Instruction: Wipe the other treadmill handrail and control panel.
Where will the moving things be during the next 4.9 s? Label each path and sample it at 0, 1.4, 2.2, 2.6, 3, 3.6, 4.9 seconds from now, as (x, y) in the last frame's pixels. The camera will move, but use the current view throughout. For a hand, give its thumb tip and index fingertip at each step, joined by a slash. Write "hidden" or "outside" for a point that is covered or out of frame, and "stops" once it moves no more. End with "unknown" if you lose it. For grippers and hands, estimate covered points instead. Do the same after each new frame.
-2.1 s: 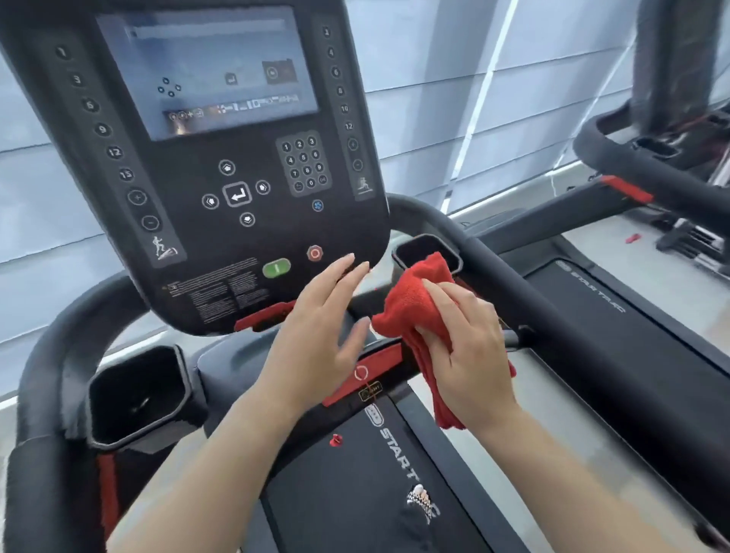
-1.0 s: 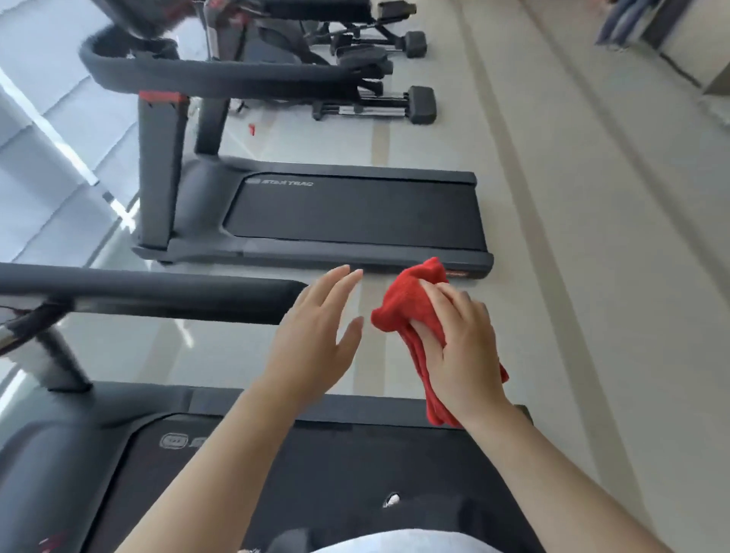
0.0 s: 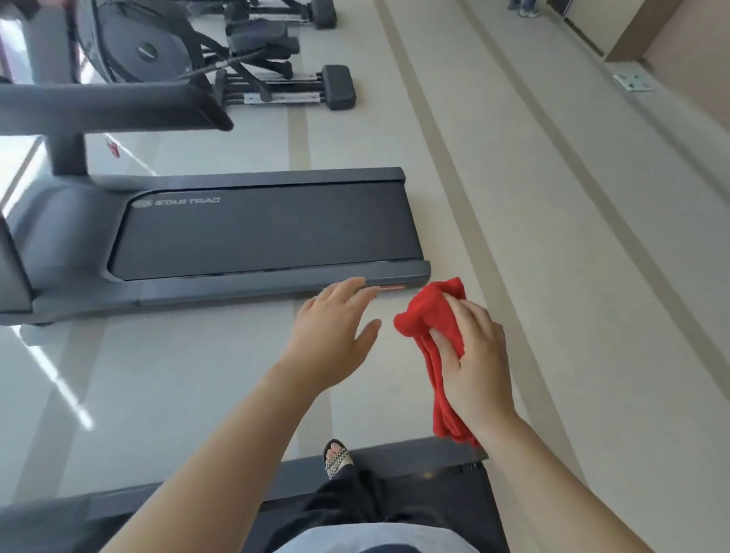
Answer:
red cleaning cloth: (443, 340) (373, 139) (313, 79) (287, 30) outside outside outside
left hand: (378, 317)/(377, 282) (343, 131)/(338, 118) (293, 74)/(285, 69) (262, 25)/(251, 23) outside outside outside
right hand: (436, 324)/(445, 295) (369, 130)/(371, 118) (308, 71)/(306, 64) (281, 25)/(273, 18) outside outside outside

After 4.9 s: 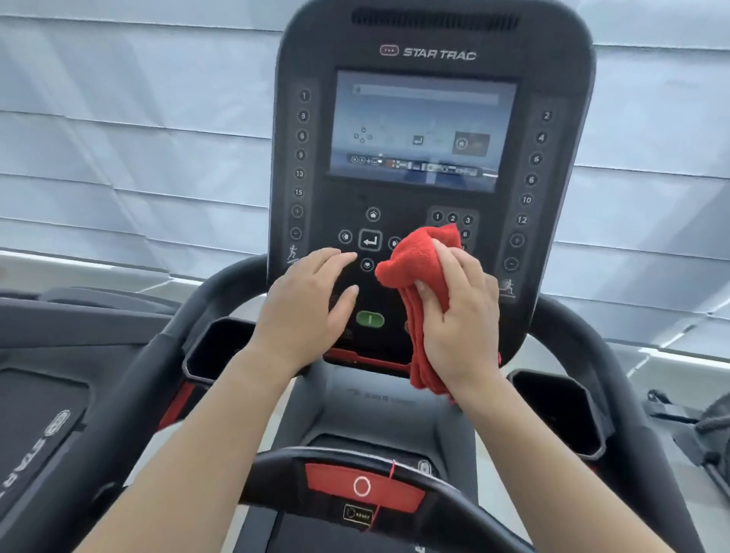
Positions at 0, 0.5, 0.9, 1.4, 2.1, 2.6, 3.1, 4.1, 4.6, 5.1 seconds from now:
red cleaning cloth: (428, 291) (372, 179) (361, 85) (364, 94) (342, 28) (332, 28) (395, 71) (471, 62) (515, 62) (521, 54)
left hand: (353, 285)/(352, 255) (306, 178)/(308, 150) (297, 110)/(301, 78) (301, 115)/(291, 58) (297, 119)/(278, 55) (295, 120)/(275, 61) (327, 78)/(320, 34) (391, 74)/(399, 26) (408, 71)/(416, 24) (406, 72)/(416, 25)
right hand: (424, 276)/(433, 242) (361, 172)/(370, 135) (346, 75)/(358, 31) (343, 89)/(356, 51) (314, 12)/outside (308, 15)/outside (372, 61)/(391, 23) (451, 49)/(471, 13) (492, 49)/(517, 10) (497, 37)/outside

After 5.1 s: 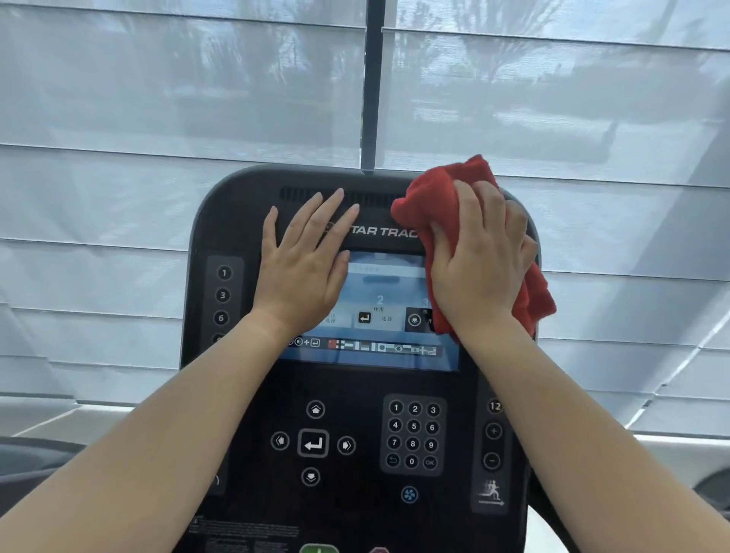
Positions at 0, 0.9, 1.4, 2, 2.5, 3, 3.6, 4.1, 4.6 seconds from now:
red cleaning cloth: (465, 237) (490, 229) (490, 228) (513, 275) (520, 316) (504, 362) (404, 363) (368, 365) (309, 371)
left hand: (343, 248)/(351, 204) (377, 199)/(383, 169) (377, 200)/(383, 168) (433, 203)/(443, 171) (444, 231)/(458, 195) (418, 260)/(434, 225) (259, 361)/(266, 311) (258, 364)/(265, 315) (211, 381)/(205, 319)
right hand: (438, 222)/(459, 187) (469, 206)/(493, 173) (468, 201)/(488, 167) (496, 257)/(520, 224) (505, 300)/(526, 266) (481, 348)/(495, 314) (370, 347)/(383, 311) (335, 351)/(348, 313) (280, 357)/(292, 319)

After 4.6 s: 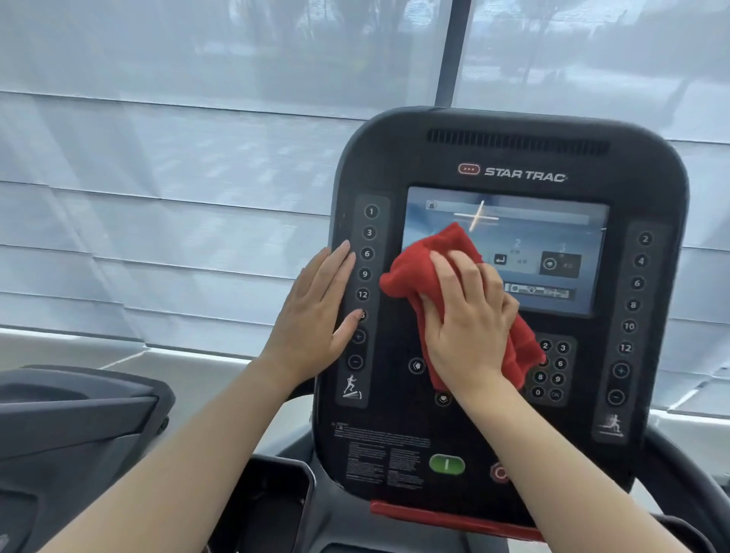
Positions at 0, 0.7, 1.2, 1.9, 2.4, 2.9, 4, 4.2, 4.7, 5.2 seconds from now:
red cleaning cloth: (454, 303) (424, 248) (401, 253) (363, 309) (356, 349) (354, 337) (426, 394) (444, 344) (487, 344) (544, 367)
left hand: (358, 309)/(350, 254) (354, 312)/(349, 260) (296, 340)/(301, 297) (255, 410)/(258, 376) (247, 429)/(256, 400) (245, 442)/(255, 408) (354, 355)/(354, 310) (357, 359)/(360, 316) (357, 358)/(360, 311) (437, 345)/(439, 297)
right hand: (424, 290)/(438, 256) (397, 236)/(410, 203) (371, 241)/(384, 208) (336, 297)/(349, 266) (330, 337)/(344, 306) (332, 325)/(347, 293) (406, 375)/(424, 346) (427, 321)/(452, 295) (470, 323)/(494, 296) (522, 344)/(541, 315)

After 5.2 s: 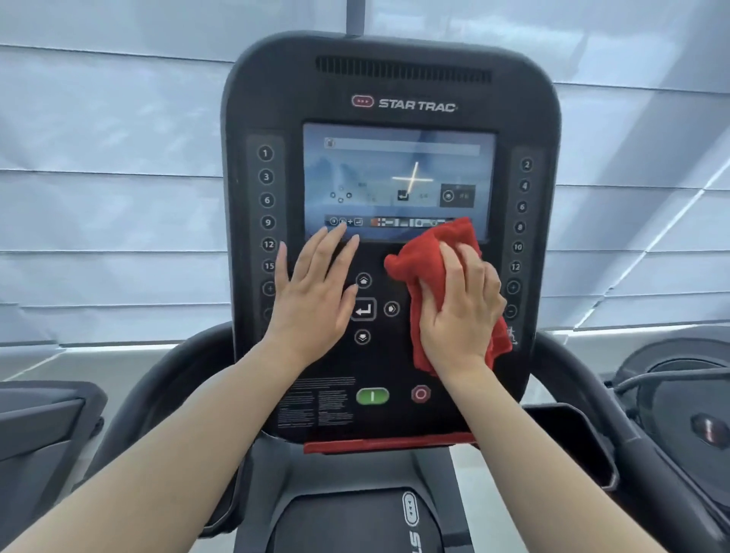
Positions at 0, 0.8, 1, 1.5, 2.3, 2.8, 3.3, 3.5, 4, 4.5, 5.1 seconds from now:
red cleaning cloth: (447, 292) (511, 303) (536, 233) (545, 222) (552, 141) (550, 140) (537, 312) (534, 294) (495, 376) (456, 366) (441, 386)
left hand: (351, 287)/(349, 240) (390, 281)/(374, 232) (435, 256)/(422, 209) (466, 222)/(469, 179) (483, 136)/(485, 84) (476, 110)/(480, 59) (464, 264)/(462, 221) (444, 323)/(448, 279) (396, 380)/(404, 335) (357, 405)/(352, 358) (344, 406)/(334, 351)
right hand: (427, 274)/(443, 245) (489, 290)/(503, 261) (521, 213)/(538, 185) (542, 201)/(561, 171) (551, 114)/(570, 78) (556, 114)/(571, 83) (522, 306)/(532, 275) (516, 285)/(526, 255) (467, 374)/(470, 344) (428, 363)/(434, 333) (416, 390)/(406, 368)

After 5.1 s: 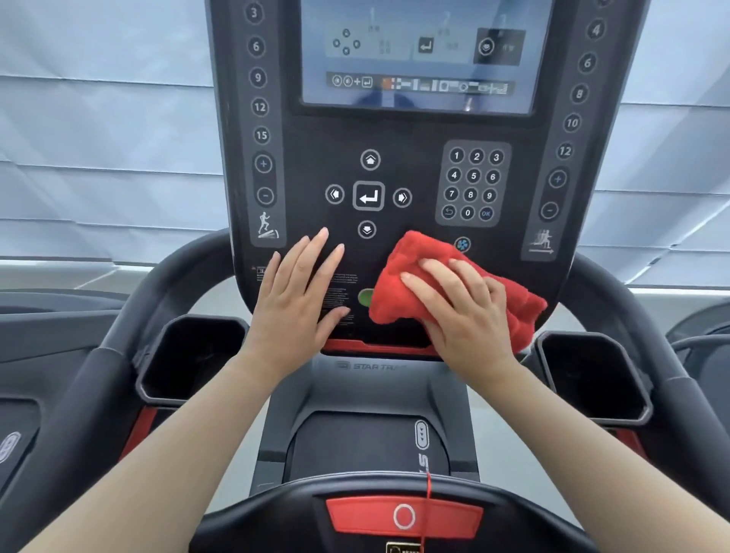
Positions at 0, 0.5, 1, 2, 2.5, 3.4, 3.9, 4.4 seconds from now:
red cleaning cloth: (452, 292) (448, 292) (375, 296) (285, 268) (264, 221) (327, 237) (423, 244) (470, 275)
left hand: (343, 305)/(334, 245) (316, 293)/(302, 235) (268, 284)/(264, 221) (193, 329)/(197, 293) (203, 336)/(215, 309) (203, 336)/(213, 309) (230, 268)/(237, 234) (372, 302)/(370, 262)
right hand: (424, 296)/(413, 267) (414, 296)/(406, 264) (348, 300)/(333, 270) (265, 270)/(252, 230) (239, 214)/(243, 174) (307, 231)/(313, 192) (399, 234)/(423, 199) (446, 280)/(455, 237)

